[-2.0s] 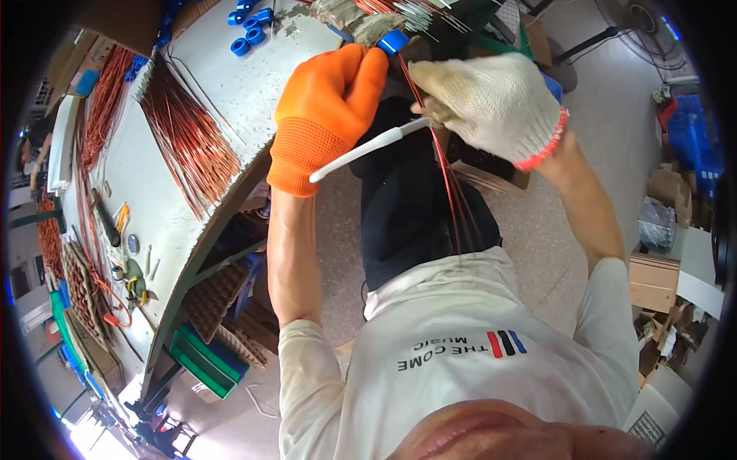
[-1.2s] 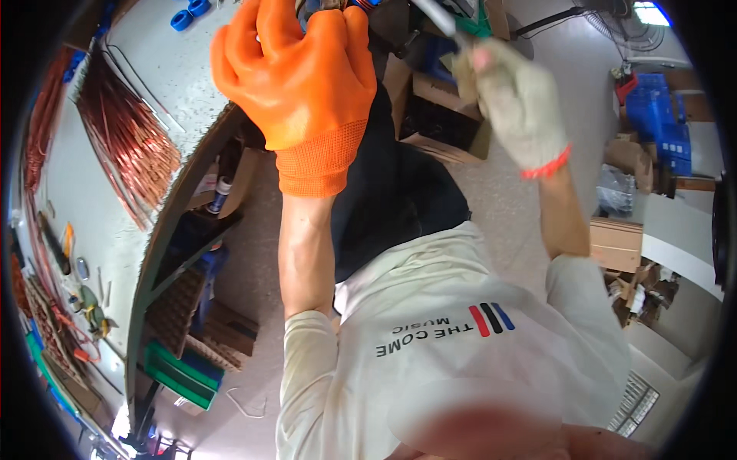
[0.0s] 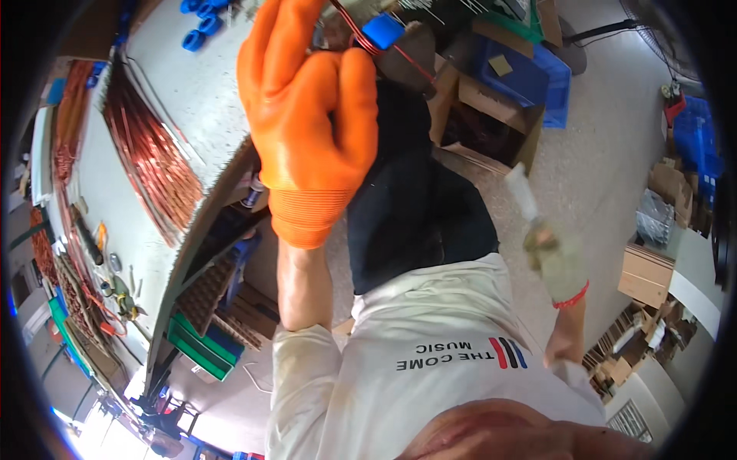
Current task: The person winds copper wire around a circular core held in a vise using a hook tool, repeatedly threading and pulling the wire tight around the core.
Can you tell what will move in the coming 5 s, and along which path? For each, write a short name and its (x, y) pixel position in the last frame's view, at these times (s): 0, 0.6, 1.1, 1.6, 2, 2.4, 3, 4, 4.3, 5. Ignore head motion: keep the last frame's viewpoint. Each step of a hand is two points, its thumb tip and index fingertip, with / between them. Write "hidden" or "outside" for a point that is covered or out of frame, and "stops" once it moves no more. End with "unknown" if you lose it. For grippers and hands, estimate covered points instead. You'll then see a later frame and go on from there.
white hook tool: (526, 205) (415, 57) (524, 227) (426, 82) (515, 210) (504, 164) (416, 124) (450, 152) (518, 165) (513, 207)
bunch of copper wire strands: (364, 40) (360, 41) (384, 58) (375, 52) (417, 131) (421, 230) (338, 42) (351, 52) (363, 47) (349, 46)
left hand: (360, 59)/(345, 71) (354, 60)/(341, 73) (347, 46)/(331, 55) (367, 68)/(347, 74) (393, 94)/(395, 59) (396, 43)/outside outside outside outside (419, 92)/(454, 65)
right hand: (532, 237)/(530, 245) (440, 93)/(449, 104) (540, 238)/(536, 258) (449, 130)/(462, 149) (534, 234)/(535, 247) (528, 195)/(525, 200) (461, 141)/(459, 187) (491, 184)/(484, 220) (527, 197)/(530, 216) (540, 222)/(537, 252)

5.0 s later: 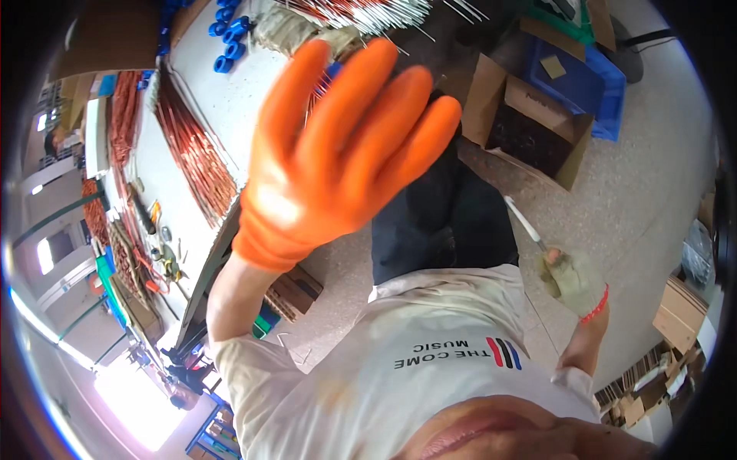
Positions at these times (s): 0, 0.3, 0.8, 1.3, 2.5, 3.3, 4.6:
white hook tool: (529, 228) (473, 161) (395, 100) (482, 199) (409, 151) (374, 103) (563, 75)
blue ring core: (332, 74) (332, 74) (332, 74) (332, 74) (332, 74) (332, 74) (366, 72)
bunch of copper wire strands: (320, 90) (334, 74) (350, 77) (338, 78) (342, 83) (347, 81) (361, 72)
left hand: (394, 121)/(419, 97) outside outside outside (236, 23)/outside (294, 17)/(294, 4) (373, 81)/outside
right hand: (552, 249)/(547, 279) (503, 191)/(497, 209) (423, 146)/(435, 156) (502, 224)/(500, 244) (451, 176)/(452, 231) (420, 159)/(409, 189) (516, 123)/(501, 118)

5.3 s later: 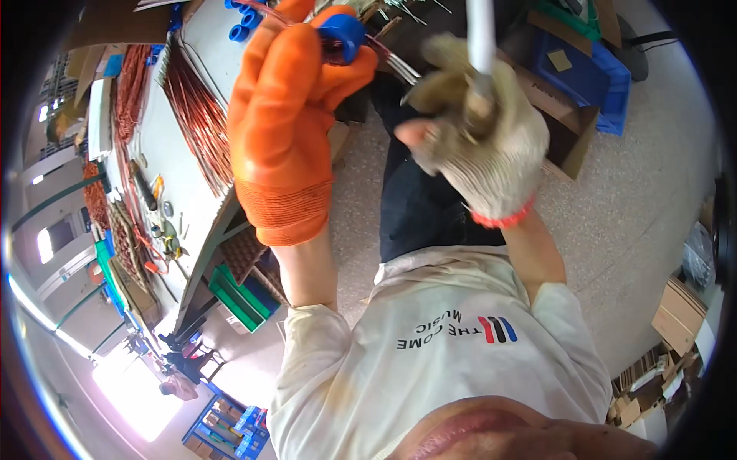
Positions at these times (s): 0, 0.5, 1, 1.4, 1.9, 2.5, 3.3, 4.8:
white hook tool: (481, 52) (462, 23) (483, 28) (485, 33) (550, 119) (511, 173) (472, 51) (466, 36)
blue ring core: (341, 38) (362, 55) (354, 25) (363, 28) (373, 27) (368, 32) hidden (387, 28)
bunch of copper wire strands: (355, 48) (353, 71) (279, 95) (276, 103) (281, 108) (277, 105) (276, 109) (270, 98)
metal vise handle: (440, 73) (440, 73) (427, 82) (427, 82) (474, 72) (441, 82) (430, 90) hidden
left hand: (244, 60)/outside (274, 90)/(312, 43) (328, 62)/(317, 35) (332, 57)/(315, 28) (338, 59)/(328, 31) (348, 49)/(328, 19) (345, 56)/(328, 26) (300, 31)/(291, 6)
right hand: (414, 111)/(440, 67) (400, 51)/(404, 40) (445, 73)/(445, 66) (441, 83)/(444, 59) (442, 95)/(457, 69) (429, 120)/(441, 89) (420, 94)/(427, 88) (428, 88)/(434, 74)

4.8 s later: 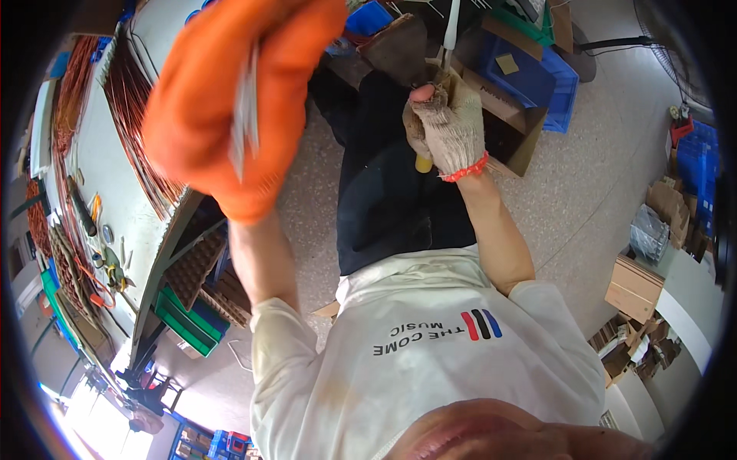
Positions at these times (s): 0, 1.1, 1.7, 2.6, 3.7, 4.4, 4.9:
white hook tool: (450, 40) (450, 89) (456, 92) (414, 42) (445, 81) (447, 89) (430, 43)
bunch of copper wire strands: (248, 92) (292, 39) (263, 39) (354, 27) (366, 29) (358, 30) (367, 24)
left hand: (305, 6)/outside (302, 52)/(277, 23) (282, 1)/outside outside outside outside outside
right hand: (405, 92)/(410, 77) (459, 127)/(461, 128) (468, 135)/(477, 134) (440, 101)/(469, 102) (453, 122)/(477, 130) (473, 128)/(482, 141) (445, 91)/(479, 105)

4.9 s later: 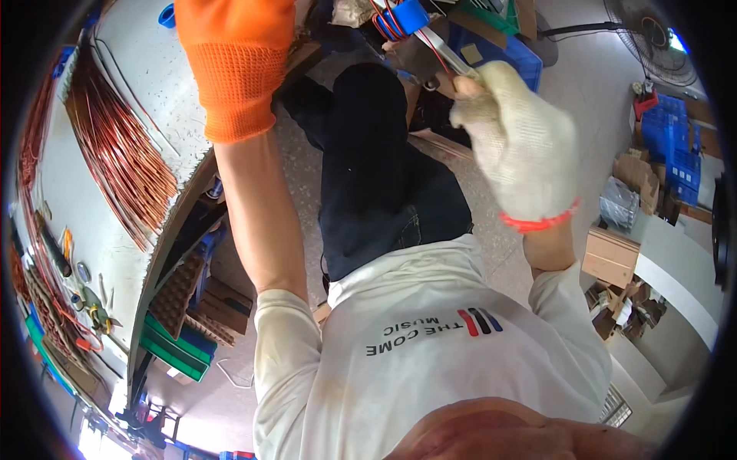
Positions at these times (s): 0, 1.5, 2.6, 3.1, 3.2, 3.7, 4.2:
white hook tool: (438, 46) (421, 185) (409, 68) (488, 171) (491, 168) (411, 72) (439, 175)
bunch of copper wire strands: (388, 25) (381, 26) (390, 29) (407, 20) (395, 23) (400, 27) (398, 20)
left hand: outside (375, 53)/outside outside outside outside outside outside
right hand: (457, 95)/(482, 107) (418, 99)/(417, 74) (438, 107)/(439, 124) (491, 218)/(487, 232) (485, 214)/(483, 228) (439, 108)/(431, 140) (467, 193)/(457, 216)

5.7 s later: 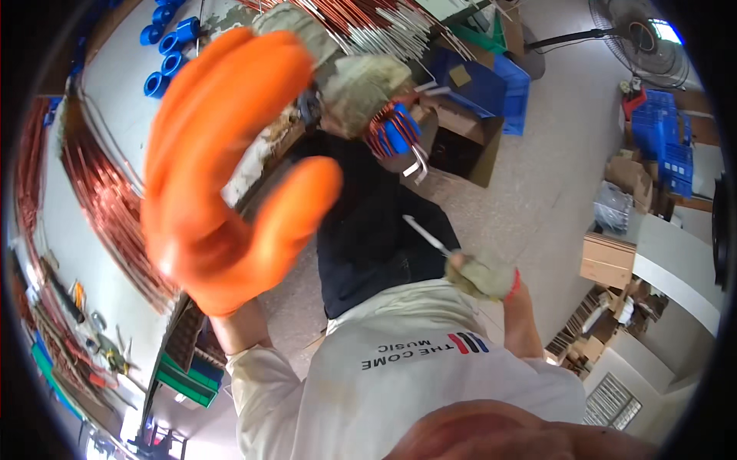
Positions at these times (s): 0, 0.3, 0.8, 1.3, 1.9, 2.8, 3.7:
white hook tool: (434, 240) (445, 147) (462, 107) outside (487, 103) (472, 147) (494, 52)
blue ring core: (393, 130) (393, 130) (398, 140) outside hidden hidden hidden
bunch of copper wire strands: (386, 133) (386, 133) (404, 146) outside hidden hidden hidden
blue ring core: hidden hidden hidden hidden (160, 123) (338, 115) (335, 123)
left hand: (313, 175)/(292, 70) (361, 146)/(395, 86) (379, 153)/(360, 88) (147, 74)/(135, 46) (177, 134)/(149, 102) (366, 145)/(344, 86) (320, 228)/(317, 194)
right hand: (464, 256)/(464, 273) (442, 197)/(440, 214) (410, 195)/(432, 152) outside (447, 136)/(442, 122) (414, 221)/(399, 205) (469, 57)/(462, 56)

